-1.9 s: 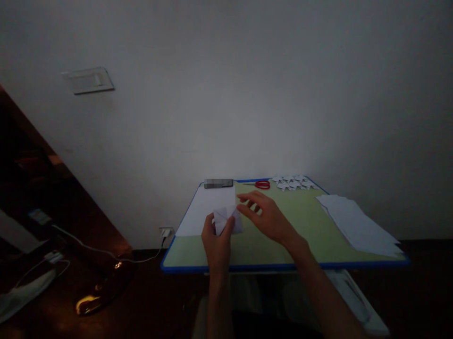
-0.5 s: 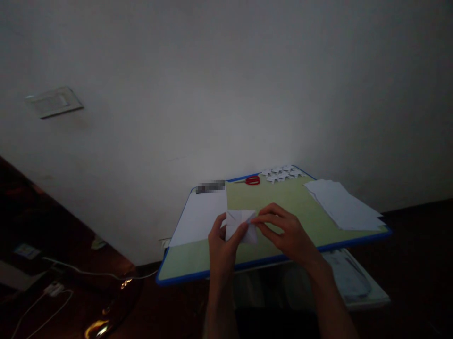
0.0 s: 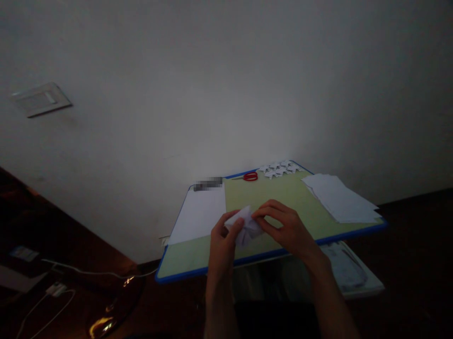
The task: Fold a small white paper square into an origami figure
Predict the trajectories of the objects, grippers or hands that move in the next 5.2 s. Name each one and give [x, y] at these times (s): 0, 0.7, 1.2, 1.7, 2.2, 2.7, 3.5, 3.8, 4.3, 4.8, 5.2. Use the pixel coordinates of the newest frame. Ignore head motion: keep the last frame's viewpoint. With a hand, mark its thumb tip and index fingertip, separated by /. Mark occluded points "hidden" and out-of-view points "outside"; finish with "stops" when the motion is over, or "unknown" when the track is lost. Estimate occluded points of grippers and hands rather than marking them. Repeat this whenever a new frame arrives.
small folded white origami paper: [244, 225] [251, 230] [253, 231] [250, 228] [250, 230] [250, 233] [244, 223] [244, 216] [250, 227] stops
left hand: [244, 219]/[242, 213] [255, 223]/[253, 217] [258, 225]/[256, 217] [255, 224]/[252, 216] [257, 226]/[242, 213] [250, 225]/[236, 206] [248, 223]/[228, 207] [244, 215]/[234, 208] [254, 227]/[247, 217] [262, 230]/[254, 220] [258, 230]/[250, 217]
right hand: [257, 218]/[252, 220] [258, 216]/[250, 215] [256, 217]/[254, 214] [253, 216]/[253, 213] [253, 221]/[250, 221] [256, 219]/[253, 220] [254, 221]/[258, 218] [253, 216]/[255, 205] [266, 226]/[255, 222] [265, 220]/[265, 224] [265, 229]/[259, 226]

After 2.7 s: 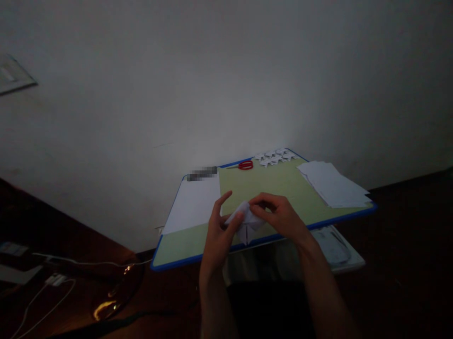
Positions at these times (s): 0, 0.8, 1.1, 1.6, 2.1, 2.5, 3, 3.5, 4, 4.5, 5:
small folded white origami paper: [245, 220] [239, 211] [238, 204] [244, 215] [249, 217] [246, 217] [247, 216] [244, 216] [244, 219] [245, 221] [242, 197]
left hand: [244, 213]/[231, 195] [243, 211]/[222, 196] [238, 204]/[229, 197] [248, 215]/[241, 205] [256, 217]/[249, 208] [252, 218]/[244, 205] [255, 213]/[247, 208] [252, 214]/[240, 207] [251, 216]/[236, 206] [252, 218]/[232, 201] [243, 207]/[223, 190]
right hand: [250, 207]/[248, 208] [249, 209]/[252, 206] [248, 205]/[249, 194] [261, 213]/[250, 210] [260, 207]/[259, 212] [260, 216]/[253, 213] [257, 208]/[260, 209] [254, 210]/[255, 202] [256, 213]/[256, 220] [253, 214]/[256, 217] [249, 208]/[254, 208]

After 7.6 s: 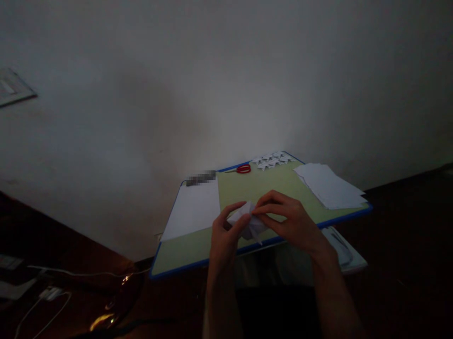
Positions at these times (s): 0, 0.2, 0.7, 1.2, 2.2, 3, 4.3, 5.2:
small folded white origami paper: [247, 221] [249, 222] [253, 224] [254, 226] [251, 222] [250, 224] [241, 210] [248, 222]
left hand: [251, 215]/[245, 205] [252, 216]/[246, 206] [257, 218]/[250, 206] [259, 219]/[251, 207] [257, 217]/[247, 205] [259, 218]/[243, 206] [244, 211]/[238, 207] [252, 219]/[246, 212]
right hand: [257, 215]/[249, 215] [257, 215]/[250, 215] [256, 210]/[251, 205] [257, 209]/[254, 200] [256, 206]/[254, 200] [253, 213]/[252, 213] [249, 216]/[257, 213] [259, 218]/[256, 217]

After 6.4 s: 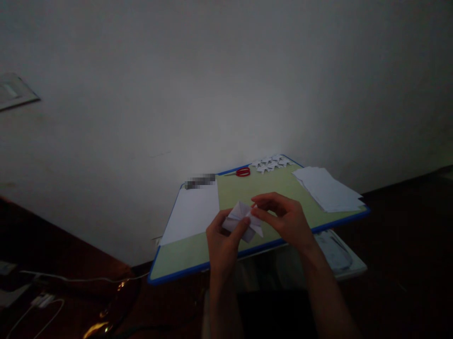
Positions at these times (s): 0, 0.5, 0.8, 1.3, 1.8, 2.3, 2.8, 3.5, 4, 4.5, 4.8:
small folded white origami paper: [243, 220] [240, 221] [239, 221] [239, 223] [247, 200] [246, 209] [248, 215] [243, 217] [242, 211] [238, 208] [235, 205]
left hand: [249, 217]/[242, 213] [249, 217]/[241, 214] [245, 218]/[237, 214] [246, 220]/[236, 212] [246, 212]/[236, 202] [244, 218]/[244, 218] [245, 222]/[244, 224] [238, 217]/[237, 222] [246, 217]/[237, 212] [237, 214]/[227, 204] [236, 212]/[213, 195]
right hand: [252, 211]/[252, 202] [247, 214]/[255, 218] [249, 209]/[251, 218] [247, 213]/[253, 221] [254, 197]/[257, 199] [251, 211]/[254, 193] [251, 218]/[257, 219] [244, 216]/[251, 221] [248, 208]/[254, 212] [251, 208]/[250, 210] [249, 209]/[247, 203]

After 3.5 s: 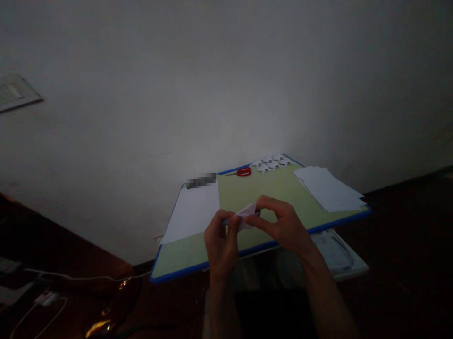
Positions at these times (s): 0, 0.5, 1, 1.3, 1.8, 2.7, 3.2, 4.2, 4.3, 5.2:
small folded white origami paper: [244, 216] [243, 210] [238, 207] [236, 204] [235, 201] [256, 218] [253, 217] stops
left hand: [239, 216]/[238, 221] [246, 216]/[238, 211] [238, 213]/[228, 203] [237, 211]/[213, 194] [236, 212]/[226, 199] [251, 219]/[251, 215] [250, 236]/[252, 228] [255, 229]/[256, 233] [254, 227]/[256, 232] [252, 223]/[253, 224]
right hand: [244, 215]/[252, 220] [249, 207]/[254, 211] [251, 207]/[251, 209] [250, 208]/[248, 202] [250, 205]/[246, 203] [263, 221]/[258, 214] [262, 230]/[256, 228] [261, 229]/[259, 232] [260, 226]/[259, 230] [261, 220]/[256, 219]

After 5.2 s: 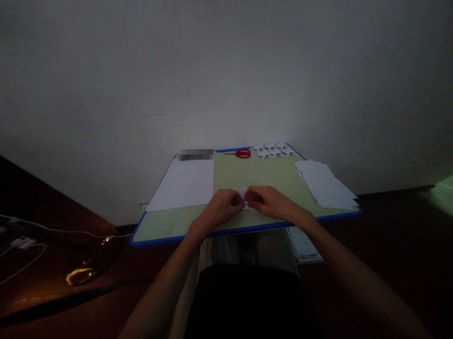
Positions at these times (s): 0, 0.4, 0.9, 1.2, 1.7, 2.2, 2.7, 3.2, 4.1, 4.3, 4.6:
small folded white origami paper: [243, 197] [245, 197] [244, 197] [246, 198] [245, 198] [247, 199] stops
left hand: [242, 205]/[243, 207] [241, 206]/[244, 210] [245, 219]/[245, 208] [247, 220]/[244, 208] [245, 220]/[245, 207] [245, 221]/[244, 207] [229, 213]/[236, 208] [231, 210]/[238, 208] [250, 225]/[247, 213] [253, 224]/[246, 213] [255, 222]/[249, 213]
right hand: [251, 204]/[247, 202] [250, 204]/[246, 207] [253, 216]/[244, 212] [253, 220]/[246, 208] [251, 212]/[252, 216] [253, 201]/[245, 188] [257, 207]/[248, 200] [255, 209]/[246, 204] [262, 221]/[243, 212] [263, 217]/[245, 209] [256, 217]/[244, 211]

